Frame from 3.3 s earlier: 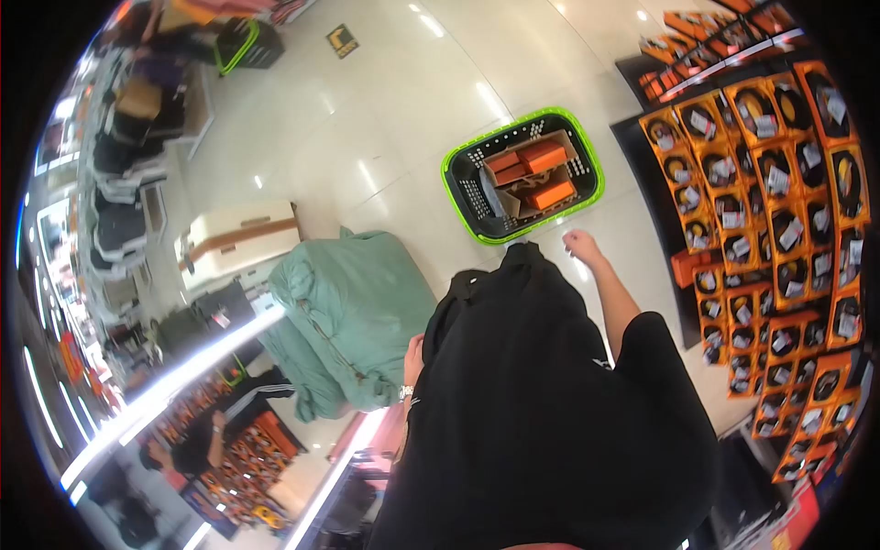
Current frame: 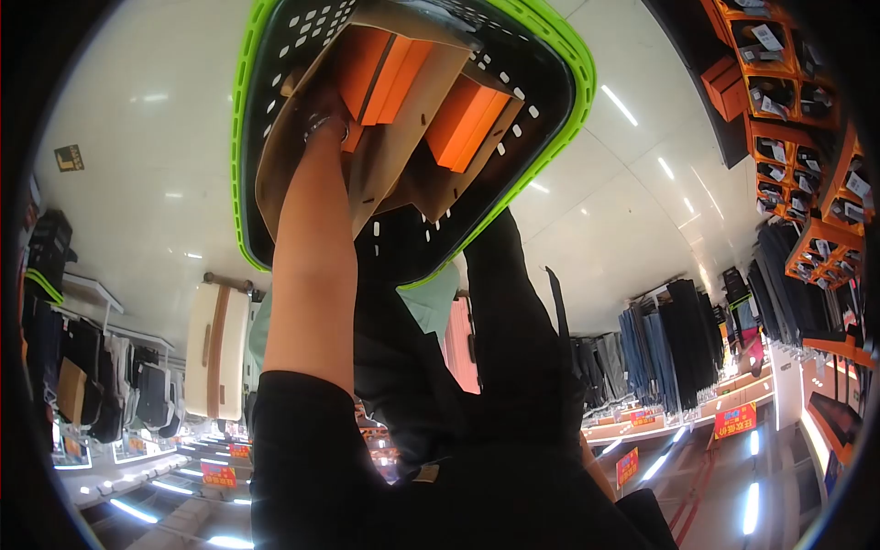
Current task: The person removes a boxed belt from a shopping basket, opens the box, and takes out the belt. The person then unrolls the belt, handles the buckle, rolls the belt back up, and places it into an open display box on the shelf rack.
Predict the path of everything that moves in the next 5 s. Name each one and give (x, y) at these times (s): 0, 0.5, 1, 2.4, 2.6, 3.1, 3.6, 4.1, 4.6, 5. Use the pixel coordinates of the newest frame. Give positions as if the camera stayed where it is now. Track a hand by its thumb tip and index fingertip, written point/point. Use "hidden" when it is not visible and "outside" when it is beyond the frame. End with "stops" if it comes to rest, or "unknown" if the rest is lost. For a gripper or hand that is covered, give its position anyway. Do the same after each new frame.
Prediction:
orange box base with satin lining: (346, 132) (329, 131) (350, 272) (348, 197) (351, 194) (368, 156) (339, 154) (364, 170) (394, 352) outside
orange box lid: (355, 136) (343, 134) (372, 276) (365, 199) (367, 197) (382, 162) (354, 159) (380, 174) (418, 350) outside
left hand: (329, 85)/(320, 69) (358, 125)/(334, 114) (333, 199)/(322, 191) (371, 179)/(326, 161) (366, 171)/(324, 147) (364, 163)/(333, 130) (341, 174)/(308, 149) (366, 188)/(326, 161) (386, 302)/(328, 270) outside

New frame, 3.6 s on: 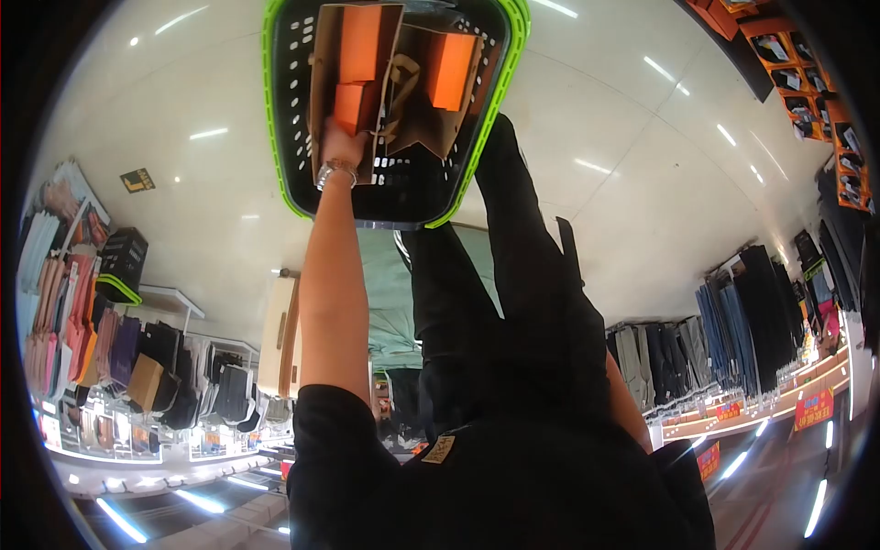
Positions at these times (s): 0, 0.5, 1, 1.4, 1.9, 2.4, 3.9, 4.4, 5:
orange box base with satin lining: (349, 107) (359, 105) (348, 132) (286, 400) (454, 543) outside outside outside outside
orange box lid: (360, 109) (370, 105) (363, 132) (291, 401) (457, 542) outside outside outside outside
left hand: (365, 133)/(338, 119) (377, 132)/(345, 118) (370, 179)/(325, 155) (296, 447)/(259, 395) (427, 536)/(427, 512) outside outside outside outside
right hand: (570, 335)/(567, 336) (577, 328)/(574, 330) (579, 311)/(577, 312) (612, 300)/(600, 290) outside outside outside outside outside

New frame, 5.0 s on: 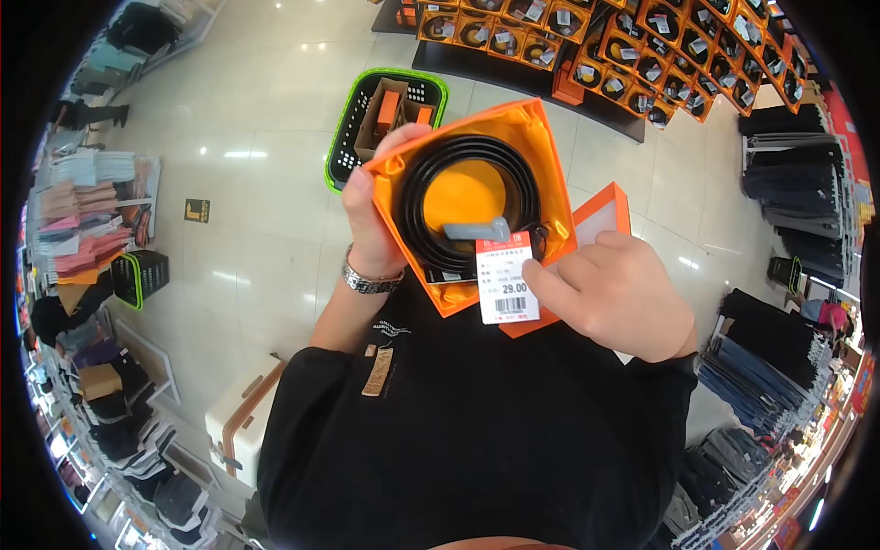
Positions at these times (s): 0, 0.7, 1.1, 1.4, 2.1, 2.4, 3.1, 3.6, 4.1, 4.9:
orange box base with satin lining: (469, 206) (548, 168) (603, 140) (606, 123) (687, 44) (697, 41) (742, 61) (766, 76) (769, 71) (756, 72)
orange box lid: (575, 258) (635, 243) (691, 243) (700, 214) (756, 104) (776, 71) hidden hidden (780, 35) (780, 35)
black leather belt with tags: (465, 203) (531, 168) (585, 140) (588, 120) (678, 43) (686, 41) (731, 61) (757, 76) (762, 72) (747, 74)
left hand: (350, 165)/(425, 127) (433, 106)/(494, 95) (526, 79)/(566, 81) (544, 53)/(577, 68) outside/(666, 11) outside/(676, 12) unknown
right hand: (563, 286)/(555, 271) (616, 268)/(616, 230) (685, 276)/(691, 264) (697, 251)/(702, 249) (763, 139)/(767, 135) (785, 106)/(786, 101) (791, 56)/(791, 54) (782, 46)/(779, 45) (786, 73)/(787, 63) (751, 83)/(747, 57)

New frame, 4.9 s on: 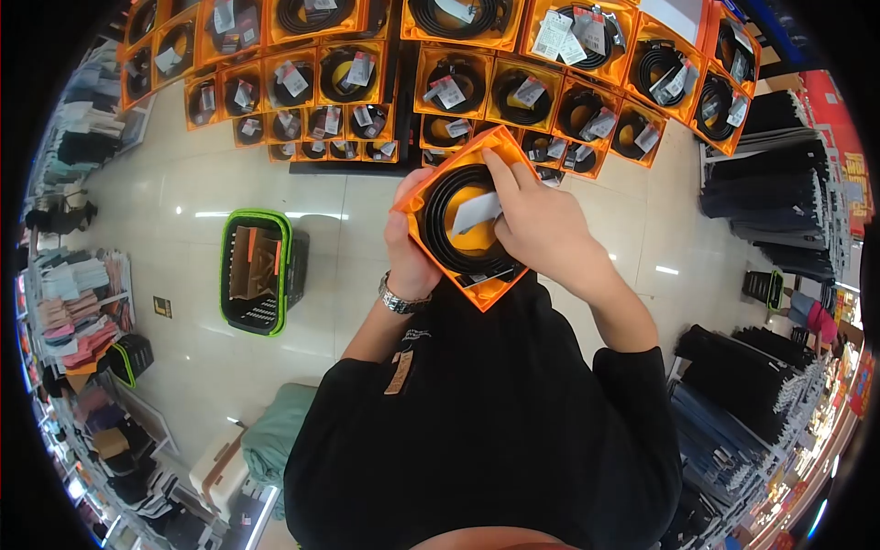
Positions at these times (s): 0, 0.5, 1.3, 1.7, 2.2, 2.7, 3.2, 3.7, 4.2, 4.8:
orange box base with satin lining: (474, 217) (484, 270) (580, 110) (695, 35) (710, 20) outside (682, 7) stops
black leather belt with tags: (470, 219) (506, 240) (797, 373) (770, 326) (768, 289) (759, 270) (750, 260) (682, 166) (483, 154) (287, 254)
left hand: (389, 208)/(431, 168) (404, 207)/(461, 192) (511, 94)/(489, 49) (677, 26)/outside (702, 43)/(693, 5) (671, 20)/(654, 8) (693, 43)/(679, 29) (670, 169)/(658, 168) (404, 132)/(454, 138) (246, 273)/(281, 250)
right hand: (507, 219)/(496, 155) (541, 228)/(546, 168) (802, 323)/(835, 288) (760, 280)/(790, 244) (756, 249)/(770, 217) (741, 229)/(759, 205) (732, 217)/(748, 197) (689, 169)/(715, 144) (513, 178)/(533, 108) (369, 270)/(352, 169)

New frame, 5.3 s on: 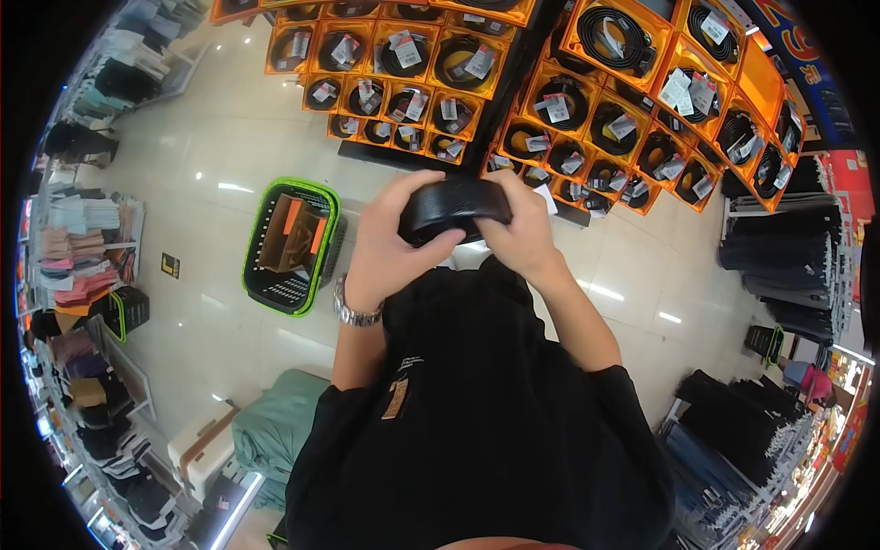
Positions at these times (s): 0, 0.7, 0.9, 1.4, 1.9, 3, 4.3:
black leather belt with tags: (455, 210) (420, 215) (431, 226) (481, 231) (478, 246) (461, 253) (451, 248)
left hand: (453, 229)/(441, 184) (399, 217)/(383, 192) (403, 224)/(383, 204) (430, 260)/(418, 229) (431, 235)/(436, 217) (452, 272)/(445, 224) (428, 227)/(416, 223)
right hand: (472, 218)/(480, 188) (497, 240)/(459, 248) (518, 226)/(477, 215) (564, 206)/(538, 179) (525, 207)/(514, 191) (478, 246)/(478, 226) (469, 239)/(468, 228)

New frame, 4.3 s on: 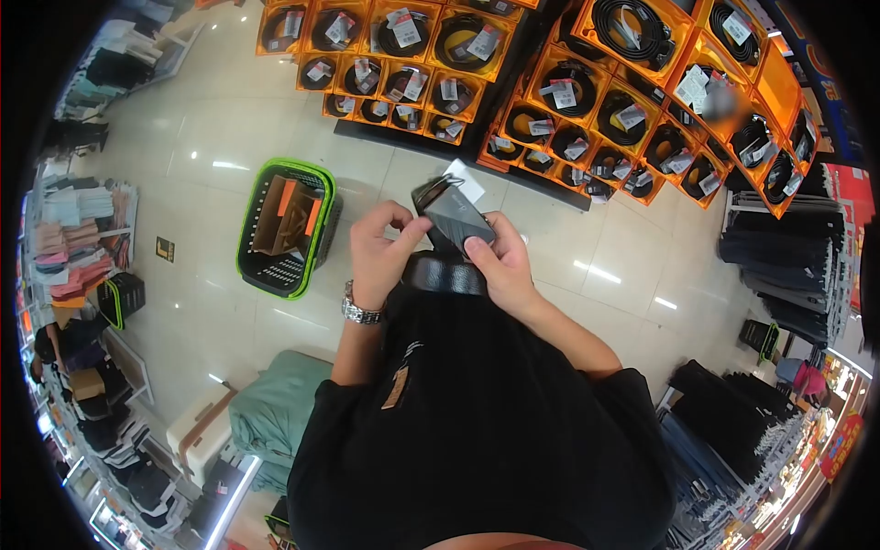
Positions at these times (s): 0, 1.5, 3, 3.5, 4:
black leather belt with tags: (448, 247) (428, 273) (464, 266) (479, 279) (523, 243)
left hand: (425, 224)/(412, 219) (411, 246)/(431, 244) (409, 268)/(394, 257) (444, 282)/(436, 279) (483, 267)/(480, 242)
right hand: (468, 239)/(467, 226) (463, 281)/(456, 230) (541, 287)/(547, 216) (625, 235)/(591, 178) (716, 249)/(689, 174)

